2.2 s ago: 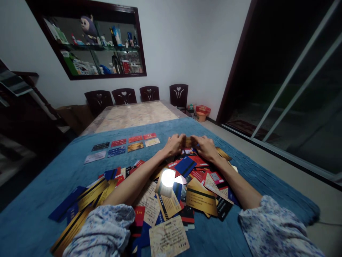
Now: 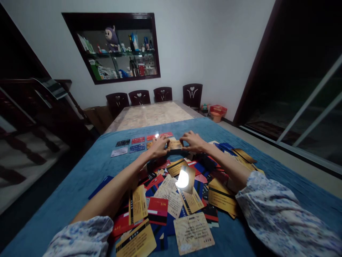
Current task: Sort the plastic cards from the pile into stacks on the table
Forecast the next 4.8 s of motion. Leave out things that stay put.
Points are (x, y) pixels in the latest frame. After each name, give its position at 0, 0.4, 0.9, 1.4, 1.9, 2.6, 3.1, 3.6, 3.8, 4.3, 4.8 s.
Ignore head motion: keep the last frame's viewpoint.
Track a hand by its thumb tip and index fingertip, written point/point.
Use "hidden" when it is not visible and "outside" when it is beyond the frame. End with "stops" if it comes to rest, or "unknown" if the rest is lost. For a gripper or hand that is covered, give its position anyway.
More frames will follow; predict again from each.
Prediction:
gold plastic card: (175, 144) (166, 144) (157, 144) (152, 145) (152, 144) (153, 144) (153, 142) (153, 143) (154, 142) stops
left hand: (168, 151)/(170, 145) (160, 151)/(162, 145) (152, 151)/(154, 145) (148, 151)/(149, 146) (147, 151)/(148, 148) (147, 150)/(148, 149) (146, 148)/(148, 147) (146, 149)/(148, 147) (146, 149)/(148, 146) (150, 147)/(155, 139) (173, 146)/(180, 138)
right hand: (181, 149)/(181, 144) (173, 149)/(173, 145) (165, 148)/(164, 144) (160, 148)/(159, 144) (160, 148)/(159, 145) (160, 146)/(158, 144) (159, 146)/(157, 142) (160, 144)/(158, 143) (160, 143)/(159, 141) (173, 141)/(173, 139) (199, 137)/(197, 138)

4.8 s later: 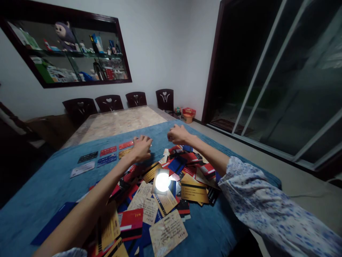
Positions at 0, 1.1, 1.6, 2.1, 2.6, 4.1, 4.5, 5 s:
blue plastic card: hidden (194, 145) (196, 146) (190, 146) (188, 146) (186, 143) stops
left hand: (148, 152)/(154, 143) (186, 149)/(191, 146) (190, 147)/(196, 147) (184, 148)/(189, 148) (182, 150)/(184, 150) (178, 146)/(184, 144) (178, 145)/(184, 139) (180, 144)/(184, 138)
right hand: (171, 140)/(170, 141) (199, 144)/(198, 144) (198, 145)/(196, 144) (192, 147)/(191, 145) (192, 151)/(188, 146) (194, 145)/(190, 142) (194, 145)/(187, 139) (194, 146)/(188, 138)

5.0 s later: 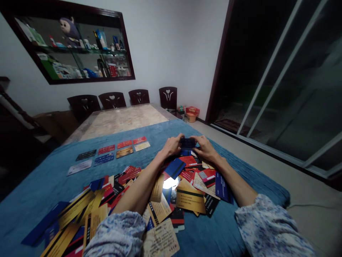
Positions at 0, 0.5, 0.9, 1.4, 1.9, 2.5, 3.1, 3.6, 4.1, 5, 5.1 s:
blue plastic card: (188, 143) (189, 141) (187, 142) (181, 147) (175, 151) (161, 154) (144, 158) (126, 162) (111, 165) (98, 163) (97, 163)
left hand: (179, 145)/(184, 139) (182, 146)/(185, 137) (179, 148)/(181, 137) (175, 152)/(177, 144) (169, 156)/(171, 149) (156, 160)/(157, 154) (139, 165)/(142, 157) (123, 169)/(129, 160) (110, 172)/(115, 162) (97, 171)/(103, 162) (97, 171)/(103, 162)
right hand: (194, 148)/(188, 139) (194, 146)/(190, 137) (192, 147)/(188, 137) (188, 151)/(184, 143) (181, 155)/(178, 147) (169, 158)/(167, 151) (154, 162)/(152, 154) (140, 164)/(137, 157) (127, 166)/(126, 159) (114, 165)/(114, 158) (113, 164)/(114, 158)

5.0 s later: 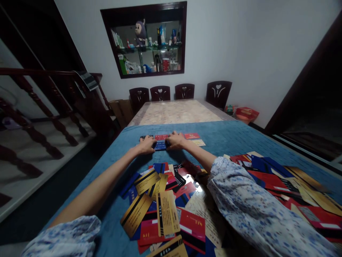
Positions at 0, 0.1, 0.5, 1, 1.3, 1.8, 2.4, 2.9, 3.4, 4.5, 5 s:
left hand: (154, 152)/(157, 145) (154, 151)/(157, 145) (153, 151)/(156, 147) (153, 150)/(156, 147) (155, 149)/(155, 147) (152, 148)/(155, 146) (153, 147)/(156, 143) (157, 149)/(163, 142) (186, 153)/(194, 146) (248, 160)/(252, 158) (248, 154)/(254, 155)
right hand: (167, 150)/(166, 144) (167, 150)/(166, 144) (167, 150)/(166, 145) (168, 148)/(166, 145) (168, 147)/(165, 144) (168, 147)/(166, 143) (171, 144)/(170, 142) (197, 140)/(194, 141) (227, 149)/(223, 151) (280, 161)/(274, 159) (267, 159)/(260, 156)

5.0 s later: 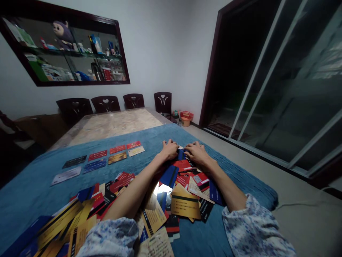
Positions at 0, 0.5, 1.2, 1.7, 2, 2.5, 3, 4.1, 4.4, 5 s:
blue plastic card: (182, 153) (183, 154) (183, 153) (183, 154) (183, 154) (182, 151) (182, 149) (182, 148) stops
right hand: (184, 152)/(183, 151) (185, 154)/(184, 151) (186, 155)/(184, 153) (187, 158)/(183, 153) (187, 158)/(183, 153) (188, 154)/(185, 153) (188, 148)/(185, 150) (189, 152)/(183, 144) stops

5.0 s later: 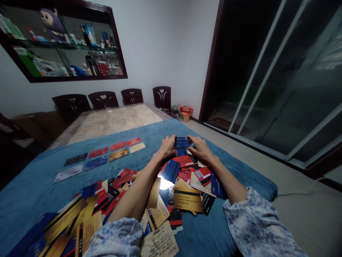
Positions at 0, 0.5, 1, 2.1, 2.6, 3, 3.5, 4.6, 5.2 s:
blue plastic card: (182, 142) (182, 144) (182, 145) (171, 150) (161, 152) (153, 154) (140, 157) (114, 164) (101, 164)
left hand: (176, 149)/(177, 140) (174, 150)/(177, 144) (175, 152)/(176, 146) (162, 156)/(165, 151) (153, 158)/(155, 152) (144, 162)/(147, 155) (131, 166)/(134, 158) (103, 174)/(109, 164) (90, 173)/(97, 164)
right hand: (189, 147)/(186, 138) (188, 148)/(185, 140) (188, 149)/(185, 142) (178, 155)/(174, 148) (169, 156)/(165, 149) (160, 158)/(157, 152) (149, 161)/(146, 155) (124, 166)/(122, 160) (112, 166)/(112, 160)

